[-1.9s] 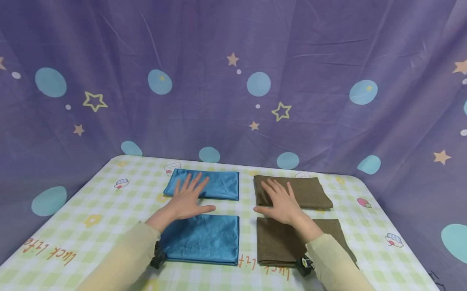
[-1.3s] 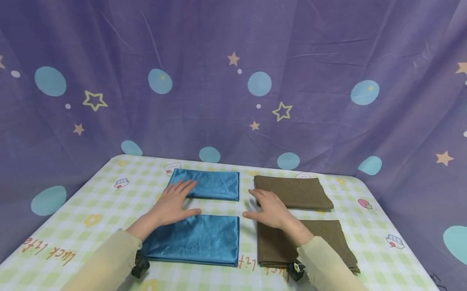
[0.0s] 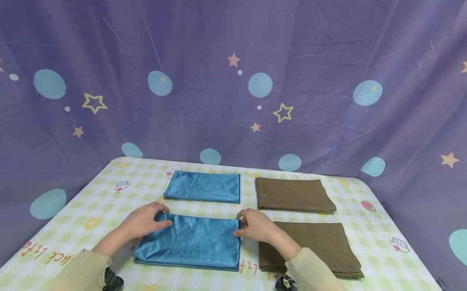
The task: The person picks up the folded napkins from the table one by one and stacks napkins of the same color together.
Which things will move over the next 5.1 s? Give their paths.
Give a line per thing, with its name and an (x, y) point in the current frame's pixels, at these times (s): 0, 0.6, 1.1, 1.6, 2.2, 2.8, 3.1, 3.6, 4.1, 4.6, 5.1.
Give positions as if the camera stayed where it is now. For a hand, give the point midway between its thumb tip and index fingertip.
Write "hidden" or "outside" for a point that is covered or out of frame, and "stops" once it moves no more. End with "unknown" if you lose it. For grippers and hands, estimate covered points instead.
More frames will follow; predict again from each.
folded blue satin napkin: (192, 241) (191, 240) (192, 240) (192, 241) (191, 240) (191, 238) (191, 238) (193, 235) (194, 232) (195, 228) (199, 223)
left hand: (166, 219) (160, 225) (159, 224) (160, 225) (158, 224) (158, 222) (159, 220) (160, 218) (161, 215) (162, 210) (165, 204)
right hand: (230, 226) (230, 230) (232, 232) (231, 229) (226, 225) (226, 223) (226, 221) (226, 217) (228, 213) (230, 210) (231, 206)

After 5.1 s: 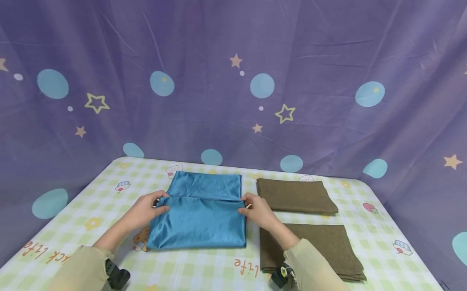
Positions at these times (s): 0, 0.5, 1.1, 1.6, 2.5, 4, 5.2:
folded blue satin napkin: (200, 223) (201, 219) (203, 213) (203, 207) (204, 196) (205, 182) (205, 178)
left hand: (166, 204) (166, 200) (167, 194) (167, 189) (168, 178) (172, 162) (172, 158)
right hand: (233, 206) (233, 202) (234, 197) (234, 191) (236, 181) (236, 170) (236, 167)

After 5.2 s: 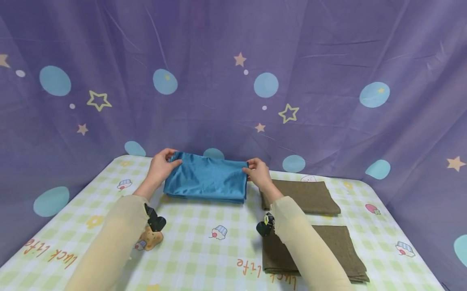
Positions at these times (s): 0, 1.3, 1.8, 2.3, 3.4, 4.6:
left hand: (174, 157) (177, 158) (179, 161) (179, 164) (174, 170) (172, 169)
right hand: (239, 166) (238, 171) (239, 172) (240, 173) (240, 179) (245, 174)

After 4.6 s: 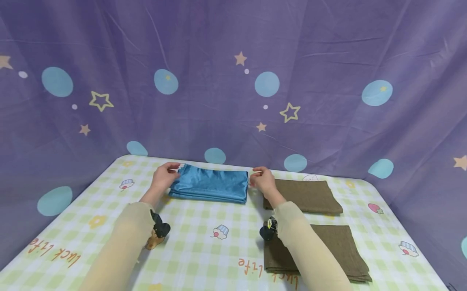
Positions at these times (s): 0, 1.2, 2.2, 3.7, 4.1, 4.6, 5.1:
left hand: (174, 169) (202, 176) (232, 199) (261, 229) stops
right hand: (247, 174) (259, 177) (282, 191) (324, 219) (334, 225) (342, 234) (345, 239)

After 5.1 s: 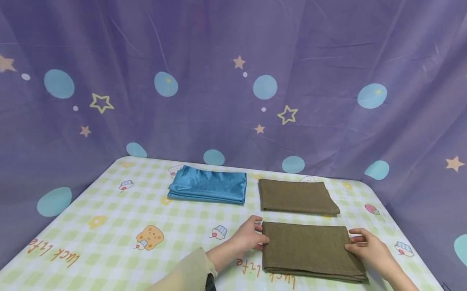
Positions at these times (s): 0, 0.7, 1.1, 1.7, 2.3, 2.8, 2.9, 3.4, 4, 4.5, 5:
folded brown napkin: (309, 250) (309, 249) (309, 250) (309, 250) (309, 249) (310, 248) (309, 248) (309, 244) (309, 238) (308, 233) (307, 222)
left hand: (261, 230) (261, 229) (262, 230) (262, 231) (264, 230) (264, 228) (264, 228) (265, 224) (264, 218) (263, 212) (263, 204)
right hand: (341, 239) (341, 239) (339, 240) (338, 239) (338, 233) (337, 229) (336, 228) (336, 225) (335, 216) (335, 212) (335, 202)

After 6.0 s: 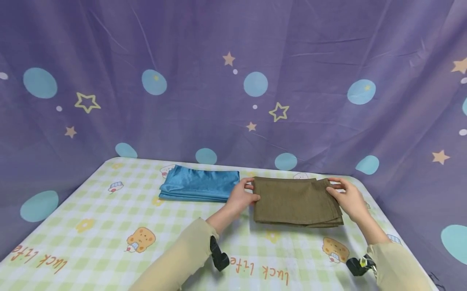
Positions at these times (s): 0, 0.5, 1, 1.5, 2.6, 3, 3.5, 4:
folded brown napkin: (296, 201) (294, 196) (294, 188) (293, 185) (291, 188) stops
left hand: (252, 188) (252, 182) (252, 176) (252, 173) (252, 176) stops
right hand: (323, 182) (321, 177) (319, 168) (318, 165) (313, 169) (314, 171) (315, 172) (315, 178)

